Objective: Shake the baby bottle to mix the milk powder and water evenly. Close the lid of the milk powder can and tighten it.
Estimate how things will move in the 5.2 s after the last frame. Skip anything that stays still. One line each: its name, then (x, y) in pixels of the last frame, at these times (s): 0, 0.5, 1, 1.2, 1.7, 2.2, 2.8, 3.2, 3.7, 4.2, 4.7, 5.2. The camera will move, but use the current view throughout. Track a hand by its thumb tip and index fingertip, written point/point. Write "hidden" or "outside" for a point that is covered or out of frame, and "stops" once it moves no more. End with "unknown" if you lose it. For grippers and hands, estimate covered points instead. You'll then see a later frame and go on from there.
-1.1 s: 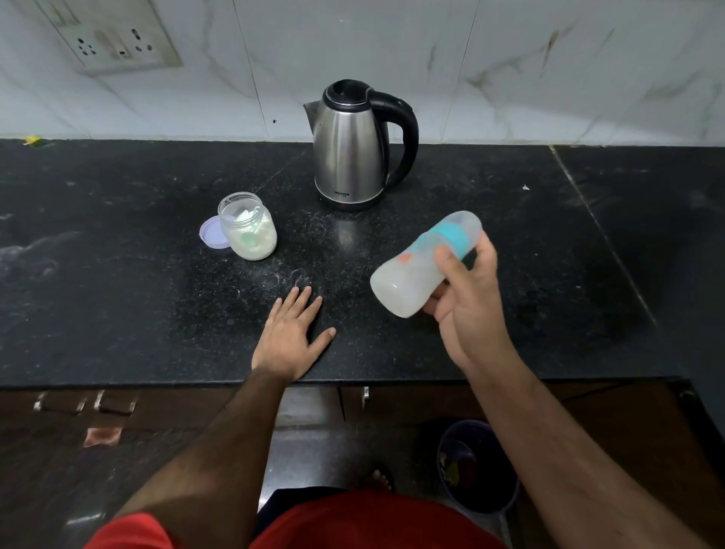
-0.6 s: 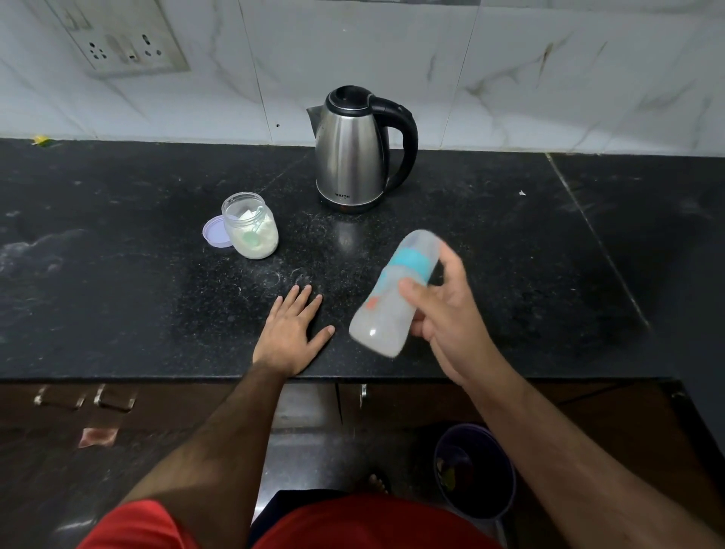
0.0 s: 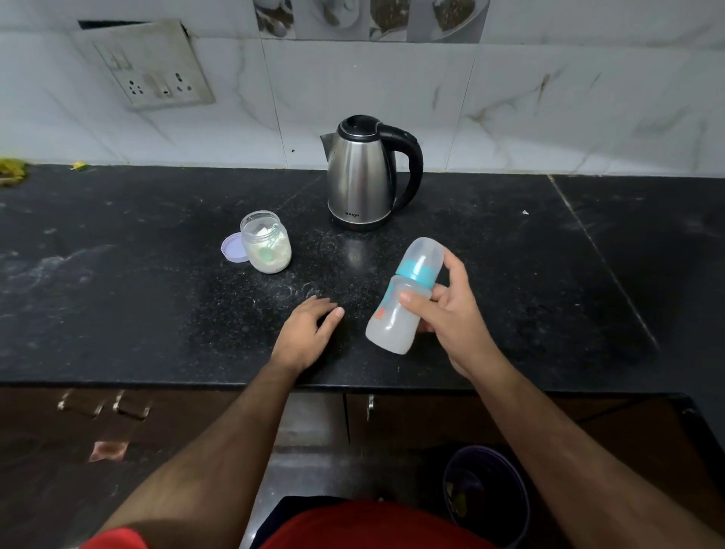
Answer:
baby bottle with teal collar: (404, 297) (417, 249) (394, 263) (383, 267) (384, 220) stops
clear milk powder jar: (266, 242) (266, 242) (266, 242) (266, 242) (266, 242) (266, 242) (266, 242) (266, 242) (267, 242) (274, 221) (292, 201) (298, 204)
left hand: (342, 310)/(337, 306) (394, 248)/(404, 237) (374, 263)/(384, 254) (365, 269)/(374, 260) (369, 235)/(380, 215) (371, 235)/(380, 217) (346, 256)/(356, 241) (266, 275)/(272, 266) (260, 257)/(245, 216) (280, 226)/(268, 199) (255, 195)/(249, 188) (252, 258)/(248, 226)
right hand: (402, 296)/(431, 247) (412, 262)/(416, 224) (390, 276)/(395, 243) (379, 283)/(383, 251) (384, 235)/(387, 205) (385, 233)/(389, 206) (380, 246)/(383, 247) (309, 269)/(319, 275) (286, 268)/(283, 236) (265, 261)/(286, 215) (276, 231)/(304, 190) (280, 233)/(309, 193)

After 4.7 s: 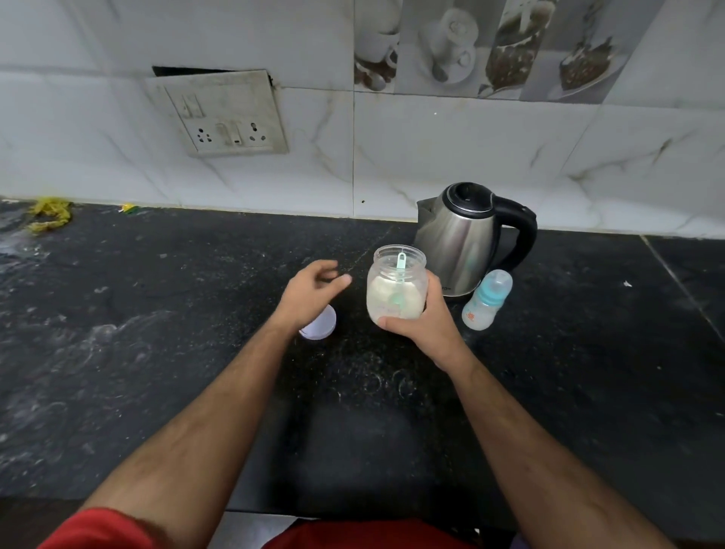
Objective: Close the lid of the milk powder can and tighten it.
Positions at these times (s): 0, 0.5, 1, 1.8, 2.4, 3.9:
clear milk powder jar: (397, 286) (403, 292) (410, 299) (414, 307) (420, 307) (430, 303)
lavender jar lid: (318, 324) (326, 318) (360, 252) (417, 260) (429, 264) (442, 253)
left hand: (353, 278)/(337, 263) (332, 338)/(324, 296) (364, 236)/(352, 241) (427, 227)/(442, 250) (454, 250)/(454, 257) (463, 262)/(450, 252)
right hand: (380, 324)/(410, 274) (386, 329)/(416, 277) (392, 337)/(419, 285) (407, 333)/(418, 290) (399, 329)/(428, 283) (415, 339)/(437, 279)

